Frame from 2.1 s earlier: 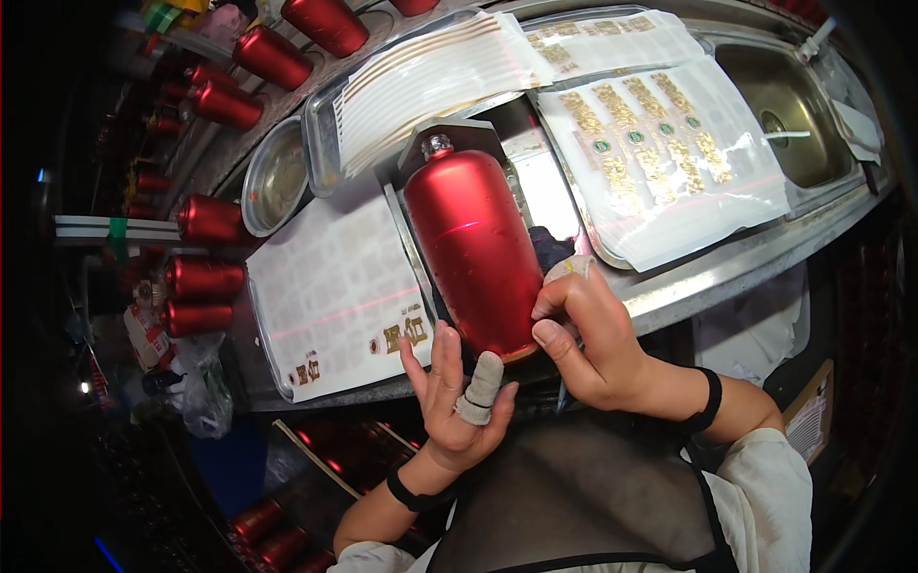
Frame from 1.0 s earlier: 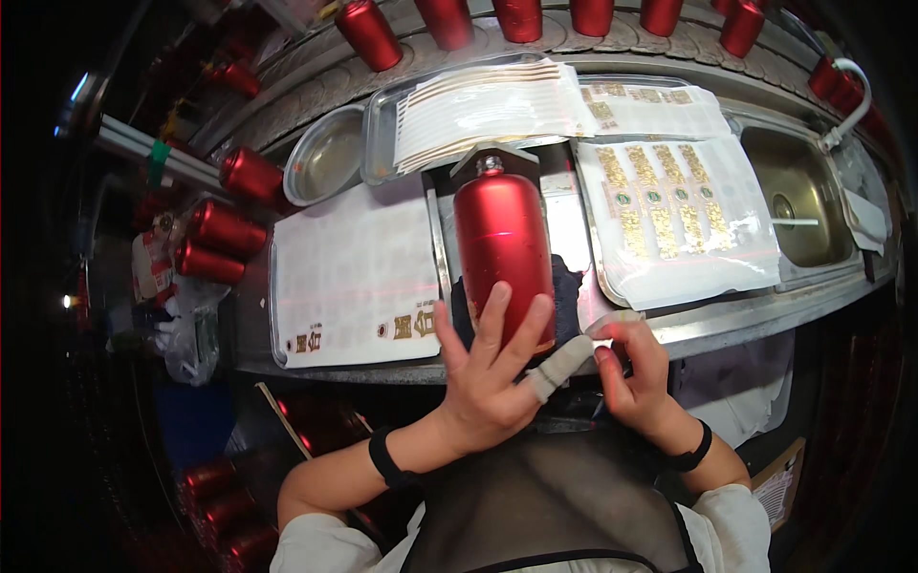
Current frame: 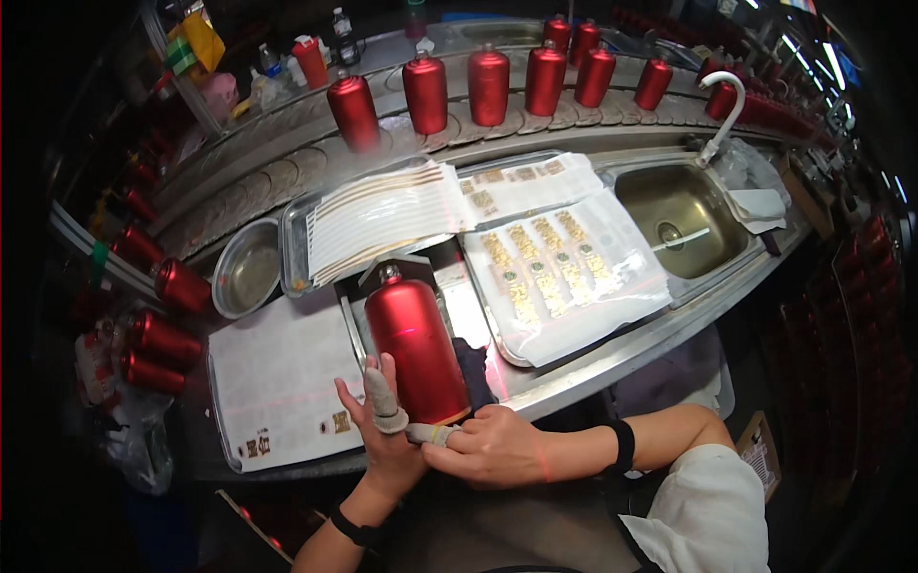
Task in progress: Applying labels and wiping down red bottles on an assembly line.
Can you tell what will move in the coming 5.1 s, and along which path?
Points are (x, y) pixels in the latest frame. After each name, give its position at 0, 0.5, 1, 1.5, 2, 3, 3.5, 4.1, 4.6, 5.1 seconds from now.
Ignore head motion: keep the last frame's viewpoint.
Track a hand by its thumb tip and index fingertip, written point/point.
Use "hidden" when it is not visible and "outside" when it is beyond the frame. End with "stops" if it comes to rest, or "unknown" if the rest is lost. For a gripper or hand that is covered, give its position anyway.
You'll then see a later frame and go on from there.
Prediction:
gold square label decal: hidden hidden hidden hidden hidden (504, 194) (400, 356) (412, 336) stops
blue squeegee: hidden hidden (518, 202) (523, 202) (520, 208) (556, 226) hidden hidden hidden hidden
left hand: (441, 413)/(387, 368) (460, 429)/(383, 364) (424, 445)/(355, 365) (428, 445)/(354, 364) (424, 444)/(363, 368) (443, 423)/(365, 344) (417, 376)/(368, 315) (400, 341)/(370, 307) (399, 338)/(371, 307) unknown
right hand: (455, 458)/(436, 446) (522, 341)/(517, 324) (508, 177)/(516, 176) (510, 168)/(516, 169) (510, 173)/(515, 175) (525, 189)/(530, 184) (398, 318)/(391, 305) (422, 344)/(451, 313) (420, 339)/(448, 311) (419, 331)/(445, 309)

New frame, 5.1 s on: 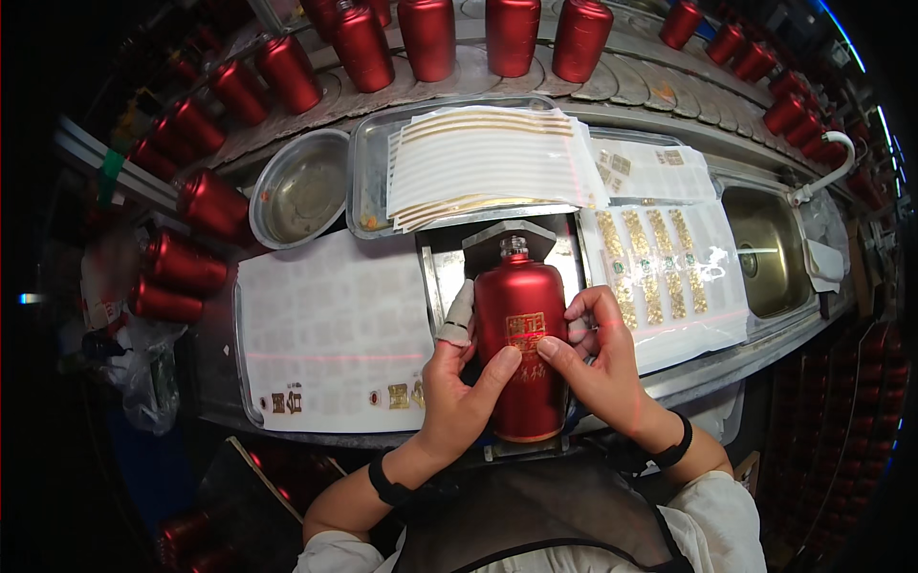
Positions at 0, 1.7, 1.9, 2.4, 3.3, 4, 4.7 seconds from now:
red bottle: (521, 342) (515, 344) (519, 341) (518, 344) (521, 342) (526, 340) (546, 356)
gold square label decal: (526, 334) (515, 336) (522, 341) (521, 339) (522, 337) (529, 332) (547, 354)
blue squeegee: hidden (548, 274) (528, 420) (555, 304) (579, 423) (546, 409) (491, 421)
right hand: (539, 342)/(568, 316) (548, 337)/(548, 309) (534, 451)/(521, 452) (523, 380)/(521, 366) (561, 429)/(567, 411) (566, 412)/(559, 416) (558, 451)/(581, 376)

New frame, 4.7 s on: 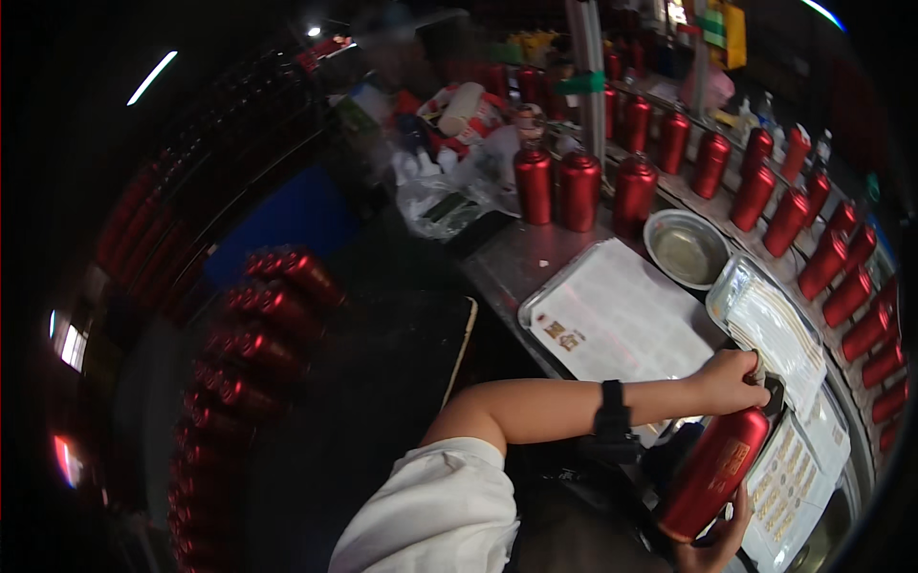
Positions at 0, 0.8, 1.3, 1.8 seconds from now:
red bottle: (716, 468) (243, 438) (251, 432) (254, 431)
blue squeegee: (688, 464) (658, 439) (672, 446) (665, 451)
left hand: (759, 392)/(749, 384) (219, 420)/(211, 425) (223, 418)/(212, 421) (227, 418)/(217, 422)
right hand: (673, 525)/(741, 481) (628, 446)/(646, 382) (654, 441)/(670, 393) (648, 459)/(678, 404)

